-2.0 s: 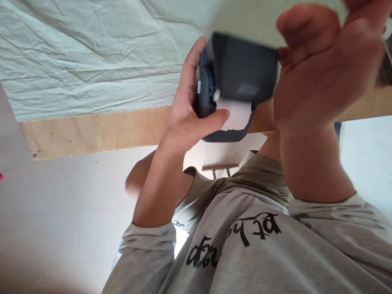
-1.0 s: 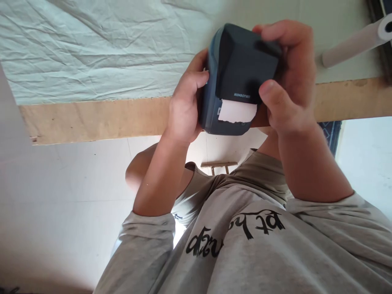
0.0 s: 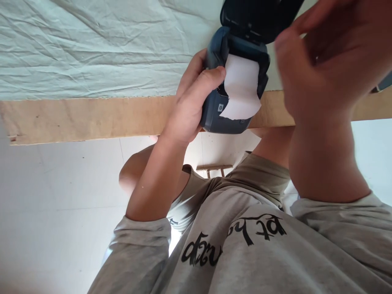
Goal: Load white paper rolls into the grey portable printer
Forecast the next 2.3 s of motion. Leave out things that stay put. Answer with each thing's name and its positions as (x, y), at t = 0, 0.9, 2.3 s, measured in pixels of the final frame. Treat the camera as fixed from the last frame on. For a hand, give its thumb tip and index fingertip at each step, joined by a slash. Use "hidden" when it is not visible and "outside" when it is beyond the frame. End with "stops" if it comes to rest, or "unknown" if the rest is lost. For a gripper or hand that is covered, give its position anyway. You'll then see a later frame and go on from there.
thin white paper roll with wide black core: (241, 80) (303, 63) (299, 54)
left hand: (209, 66)/(226, 55) (221, 64)/(228, 54) (226, 56)/(230, 59)
right hand: (263, 52)/(265, 43) (274, 79)/(288, 57) unknown

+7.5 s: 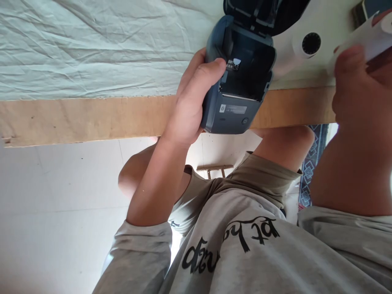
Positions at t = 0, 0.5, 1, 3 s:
thin white paper roll with wide black core: (301, 49) (301, 49) (293, 73) (271, 55)

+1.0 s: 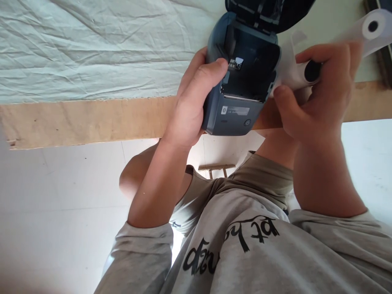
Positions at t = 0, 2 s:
thin white paper roll with wide black core: (298, 73) (276, 56)
right hand: (282, 98)/(289, 66) (275, 69)/(286, 43)

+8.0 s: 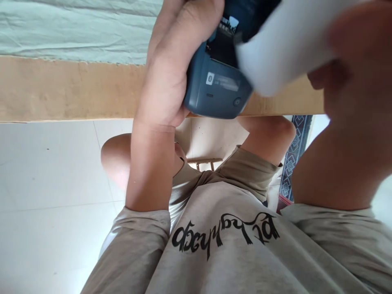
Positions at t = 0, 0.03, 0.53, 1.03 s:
grey portable printer: (225, 57) (231, 52) (233, 43) (233, 41)
thin white paper roll with wide black core: hidden hidden (330, 24) (300, 24)

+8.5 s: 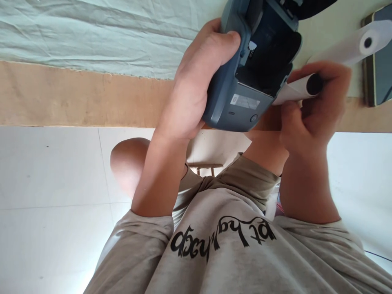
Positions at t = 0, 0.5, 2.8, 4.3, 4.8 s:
thin white paper roll with wide black core: (299, 88) (300, 90) hidden hidden (263, 70)
left hand: (231, 8)/(240, 42) (229, 33)/(246, 49) unknown
right hand: (285, 101)/(298, 70) (286, 106)/(312, 63) (290, 73)/(299, 1) unknown

